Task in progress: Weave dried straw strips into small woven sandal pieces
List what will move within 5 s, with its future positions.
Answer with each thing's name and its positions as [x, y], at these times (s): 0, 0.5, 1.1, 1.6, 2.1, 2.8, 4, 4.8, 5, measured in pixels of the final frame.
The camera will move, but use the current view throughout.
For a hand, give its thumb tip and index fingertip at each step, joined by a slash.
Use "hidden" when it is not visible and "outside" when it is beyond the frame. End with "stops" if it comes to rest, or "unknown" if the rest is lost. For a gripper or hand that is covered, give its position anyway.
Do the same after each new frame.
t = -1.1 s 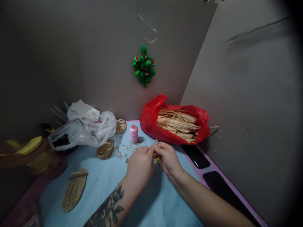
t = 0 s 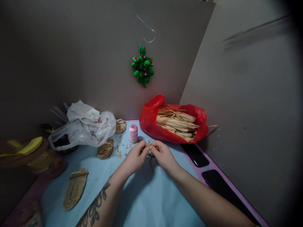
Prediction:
left hand: [150, 148]/[149, 154] [145, 145]/[145, 150] [145, 143]/[144, 149] [148, 148]/[149, 152] [148, 147]/[151, 150] [150, 148]/[151, 146] [145, 146]/[146, 150] [147, 147]/[149, 151] [145, 149]/[148, 153]
right hand: [149, 147]/[152, 151] [149, 149]/[149, 150] [148, 156]/[144, 152] [151, 149]/[151, 150] [152, 145]/[155, 151] [153, 145]/[156, 148] [148, 151]/[148, 153] [149, 150]/[150, 150] [151, 149]/[151, 152]

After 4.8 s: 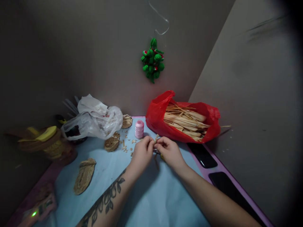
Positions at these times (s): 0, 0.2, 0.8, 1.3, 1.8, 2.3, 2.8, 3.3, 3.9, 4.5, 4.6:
bunch of dried straw strips: [156, 141] [154, 143] [156, 143] [160, 141] [160, 143] [156, 145] [156, 143] [152, 144] [147, 141] [157, 142] [157, 142]
left hand: [153, 142]/[155, 146] [151, 144]/[153, 149] [153, 145]/[156, 145] [158, 148]/[162, 149] [155, 148]/[158, 146] [156, 147]/[155, 151] [156, 144]/[155, 149] [150, 144]/[151, 147] [149, 137]/[147, 142] [155, 143]/[154, 149] [154, 142]/[155, 147]
right hand: [155, 145]/[155, 146] [156, 145]/[157, 148] [158, 144]/[160, 147] [160, 141]/[162, 146] [159, 142]/[162, 146] [156, 144]/[159, 147] [156, 142]/[157, 145] [155, 146]/[156, 147] [150, 155]/[146, 147] [158, 145]/[158, 148] [158, 144]/[160, 147]

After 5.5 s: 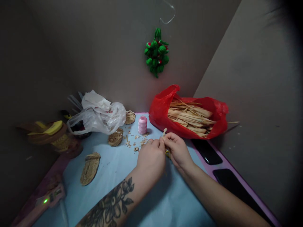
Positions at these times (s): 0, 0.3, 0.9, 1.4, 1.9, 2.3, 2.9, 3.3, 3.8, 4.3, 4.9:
bunch of dried straw strips: [162, 137] [163, 145] [160, 140] [160, 143] [155, 138] [157, 136] [158, 138] [159, 139] [166, 135] [161, 137] [162, 139]
left hand: [162, 151]/[163, 143] [157, 143]/[160, 141] [160, 142]/[159, 147] [157, 139]/[155, 143] [156, 136]/[153, 139] [157, 136]/[155, 140] [156, 137]/[157, 141] [156, 141]/[160, 141] [165, 151]/[167, 137] [160, 141]/[163, 137] [160, 143]/[160, 147]
right hand: [162, 139]/[166, 142] [161, 137]/[165, 141] [161, 142]/[163, 143] [160, 140]/[161, 140] [157, 145]/[151, 140] [158, 141]/[156, 134] [160, 139]/[161, 142] [164, 139]/[162, 142] [165, 136]/[166, 138] [161, 138]/[162, 140] [164, 140]/[163, 142]

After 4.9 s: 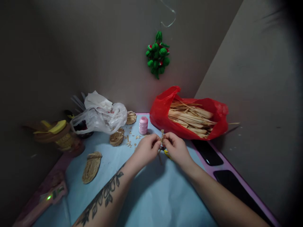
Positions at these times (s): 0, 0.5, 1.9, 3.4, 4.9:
left hand: [160, 143]/[160, 147] [158, 137]/[156, 143] [157, 139]/[160, 140] [160, 140]/[158, 145] [158, 141]/[158, 144]

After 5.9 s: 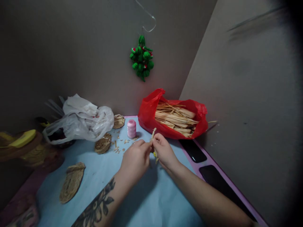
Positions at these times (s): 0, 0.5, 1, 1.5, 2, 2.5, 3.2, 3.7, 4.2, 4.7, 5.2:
bunch of dried straw strips: [152, 140] [147, 141] [149, 141] [149, 144] [144, 141] [140, 140] [132, 186] [138, 183] [136, 189] [132, 184] [131, 187]
left hand: [149, 149]/[153, 146] [147, 146]/[145, 149] [151, 145]/[148, 150] [147, 144]/[145, 149] [144, 142]/[142, 147] [140, 139]/[140, 146] [130, 190]/[132, 194] [135, 197]/[140, 193] [128, 186]/[131, 185] [133, 188]/[132, 190] [134, 187]/[132, 192]
right hand: [151, 139]/[154, 143] [148, 143]/[149, 146] [150, 144]/[151, 145] [151, 142]/[152, 146] [146, 154]/[140, 148] [143, 147]/[143, 141] [134, 185]/[139, 189] [136, 178]/[140, 182] [135, 184]/[139, 184] [132, 182]/[136, 183] [132, 182]/[136, 182]

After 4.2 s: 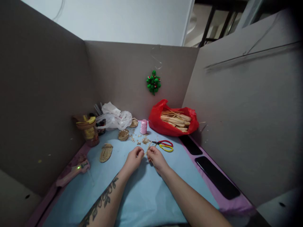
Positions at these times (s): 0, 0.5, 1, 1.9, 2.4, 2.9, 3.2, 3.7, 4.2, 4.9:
bunch of dried straw strips: [147, 155] [145, 151] [145, 151] [147, 149] [144, 151] [139, 148] [139, 149] [141, 150] [138, 162] [140, 157]
left hand: [143, 151]/[144, 153] [147, 151]/[145, 155] [147, 149]/[145, 154] [147, 149]/[146, 155] [144, 151]/[142, 155] [139, 147]/[137, 152] [139, 150]/[138, 154] [141, 151]/[140, 155] [140, 150]/[138, 153] [142, 155]/[141, 154]
right hand: [147, 151]/[149, 153] [146, 150]/[147, 153] [145, 149]/[147, 151] [147, 149]/[150, 151] [145, 156]/[142, 158] [141, 155]/[140, 151] [141, 151]/[141, 153] [141, 153]/[142, 154] [139, 158]/[140, 160] [143, 152]/[144, 155]

